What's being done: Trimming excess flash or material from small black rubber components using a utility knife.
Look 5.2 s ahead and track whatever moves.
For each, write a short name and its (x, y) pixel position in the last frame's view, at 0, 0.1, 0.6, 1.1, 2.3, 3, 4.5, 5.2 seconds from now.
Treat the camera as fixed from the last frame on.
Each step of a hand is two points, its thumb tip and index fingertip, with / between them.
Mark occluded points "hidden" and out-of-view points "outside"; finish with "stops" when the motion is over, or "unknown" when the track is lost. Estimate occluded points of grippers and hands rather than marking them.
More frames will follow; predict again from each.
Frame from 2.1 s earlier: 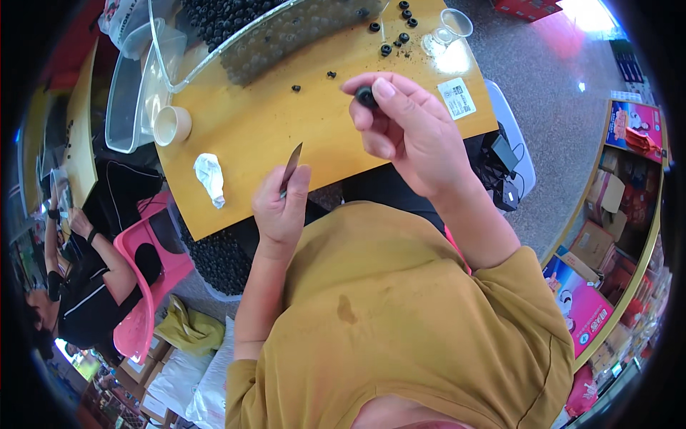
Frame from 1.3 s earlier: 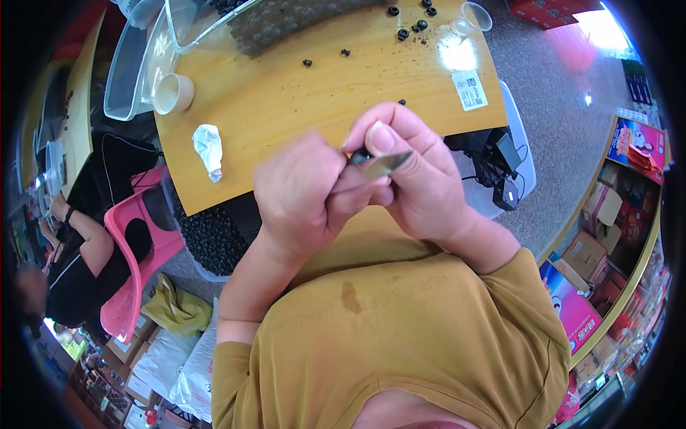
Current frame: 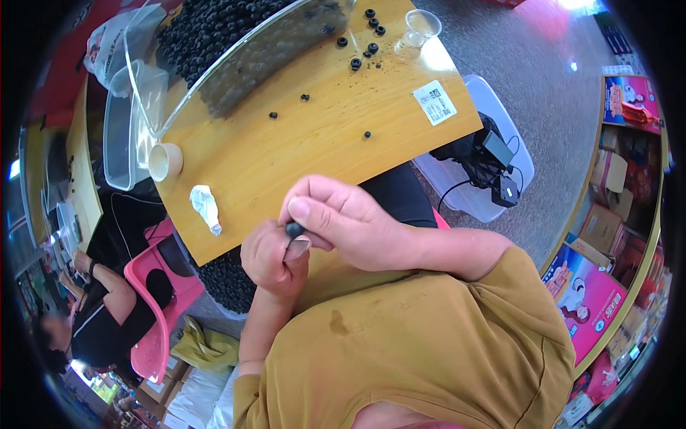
white-handled knife: (293, 252) (296, 256) (295, 254) (310, 255) (288, 221) (316, 222) (317, 259) (318, 257)
round black rubber part: (295, 230) (296, 208) (293, 208) hidden hidden hidden hidden hidden
round black rubber part: hidden hidden hidden hidden (339, 135) (299, 219) (298, 244) (293, 251)
left hand: (312, 229)/(291, 241) (310, 231)/(295, 242) (298, 240)/(292, 252) (313, 247)/(300, 258) (302, 211)/(292, 225) (337, 224)/(294, 236) (319, 239)/(291, 253) (305, 242)/(291, 257)
right hand: (299, 196)/(288, 216) (295, 175)/(284, 200) (287, 152)/(269, 195) (188, 8)/(207, 0) (347, 119)/(323, 125) (316, 208)/(306, 210) (301, 214)/(300, 237) (294, 225)/(296, 242)

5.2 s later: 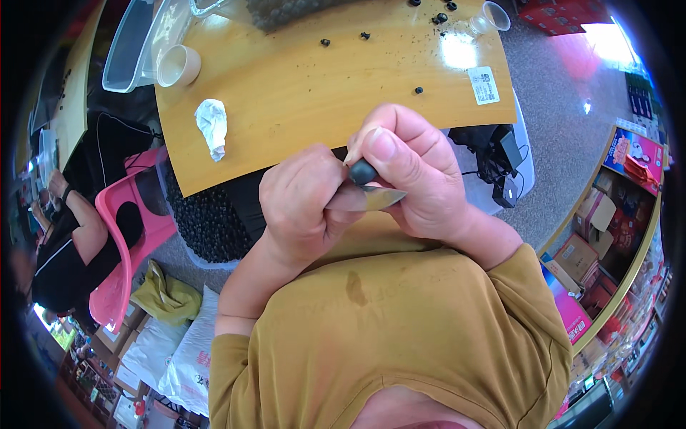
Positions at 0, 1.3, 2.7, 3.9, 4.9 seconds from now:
white-handled knife: (356, 197) (254, 135) (278, 91) stops
left hand: (357, 172)/(337, 187) (266, 122)/(274, 141) (269, 278)/(244, 268) (292, 292)/(270, 276) (286, 265)/(271, 256)
right hand: (379, 137)/(365, 163) (430, 26)/(440, 11) (435, 69)/(438, 58) (439, 48)/(445, 38) (434, 135)/(434, 125)

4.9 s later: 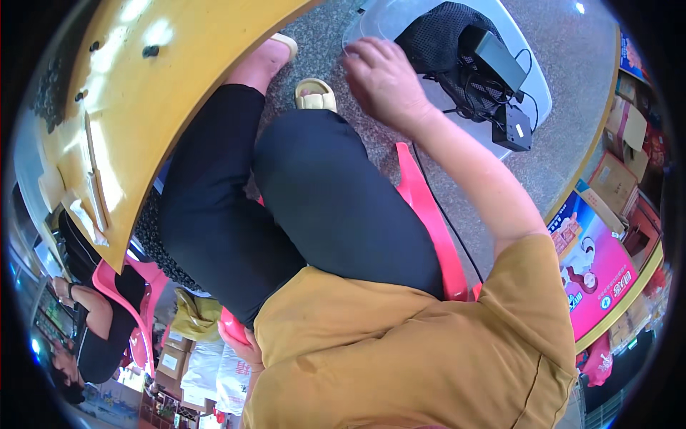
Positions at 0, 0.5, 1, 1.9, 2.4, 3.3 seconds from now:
left hand: (240, 304)/(222, 300) (269, 45)/(265, 27) (244, 317)/(220, 309) (255, 327)/(229, 315) (252, 333)/(226, 324) (250, 331)/(222, 322)
right hand: (355, 73)/(346, 59) (321, 54)/(328, 36) (348, 105)/(349, 89) (252, 113)/(270, 79) (275, 126)/(289, 90) (269, 146)/(278, 126)

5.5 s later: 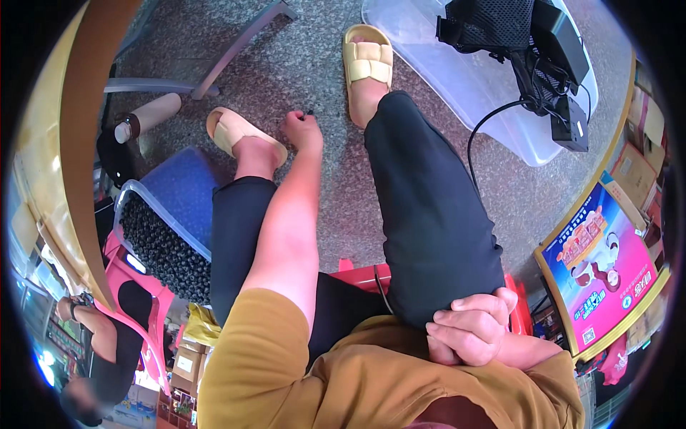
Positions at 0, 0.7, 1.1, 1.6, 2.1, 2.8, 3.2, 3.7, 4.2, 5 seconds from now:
white-handled knife: (69, 213) (69, 213) (69, 213) (69, 213) (69, 213) (69, 213) (69, 213) (69, 213) (69, 213) (57, 184)
left hand: (304, 119)/(298, 118) (311, 113)/(307, 110) (317, 94)/(316, 90) unknown
right hand: (437, 328)/(436, 326) (437, 330)/(438, 328) (428, 318)/(429, 320) (247, 296)/(253, 282) (205, 255)/(215, 239) unknown

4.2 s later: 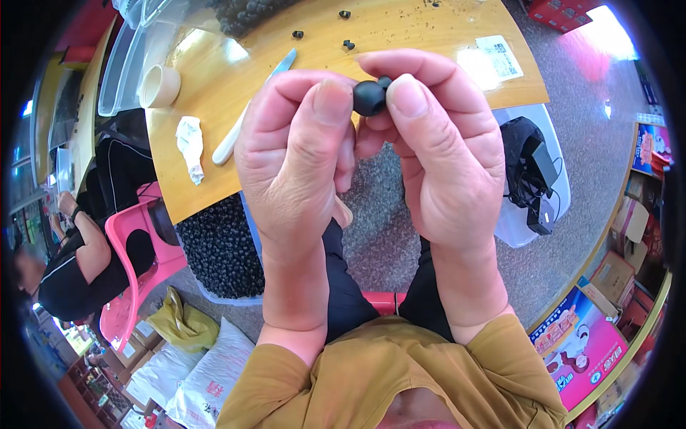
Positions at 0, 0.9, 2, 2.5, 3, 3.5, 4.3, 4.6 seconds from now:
white-handled knife: (247, 112) (250, 98) (362, 121) (352, 109) (332, 139) (238, 100) (231, 103) (231, 103)
round black rubber part: (370, 98) (370, 107) (373, 104) (363, 112) (349, 116) (389, 76) hidden hidden
left hand: (316, 79)/(347, 86) (265, 92)/(250, 95) (390, 115)/(365, 129) (378, 121)/(352, 137) (373, 125)/(344, 130) (248, 92)/(235, 108) outside (333, 16)/outside
right hand: (415, 86)/(371, 61) (406, 77)/(356, 80) (406, 78)/(388, 95) (389, 86)/(361, 97) (377, 88)/(358, 105) (410, 63)/(394, 71) (431, 53)/(418, 52) (439, 49)/(427, 47)

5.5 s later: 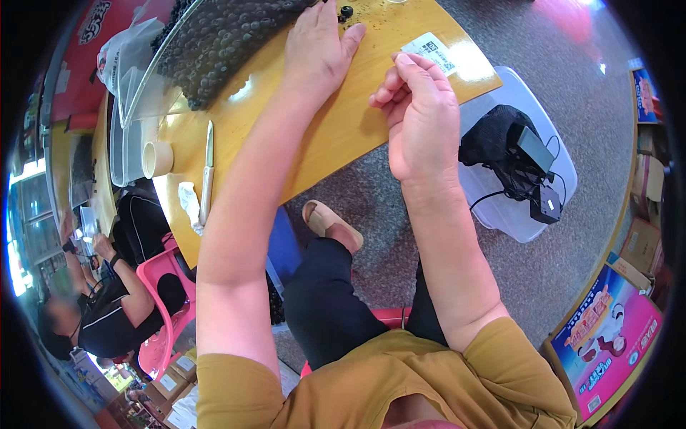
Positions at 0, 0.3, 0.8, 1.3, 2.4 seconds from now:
left hand: (368, 31)/(331, 2) (346, 69)/(326, 40) (360, 55)/(344, 32) (358, 55)/(352, 36) (396, 297)/(382, 245)
right hand: (408, 59)/(399, 58) (402, 59)/(396, 58) (391, 61)/(383, 62) (375, 67)/(371, 69) (385, 53)/(354, 74)

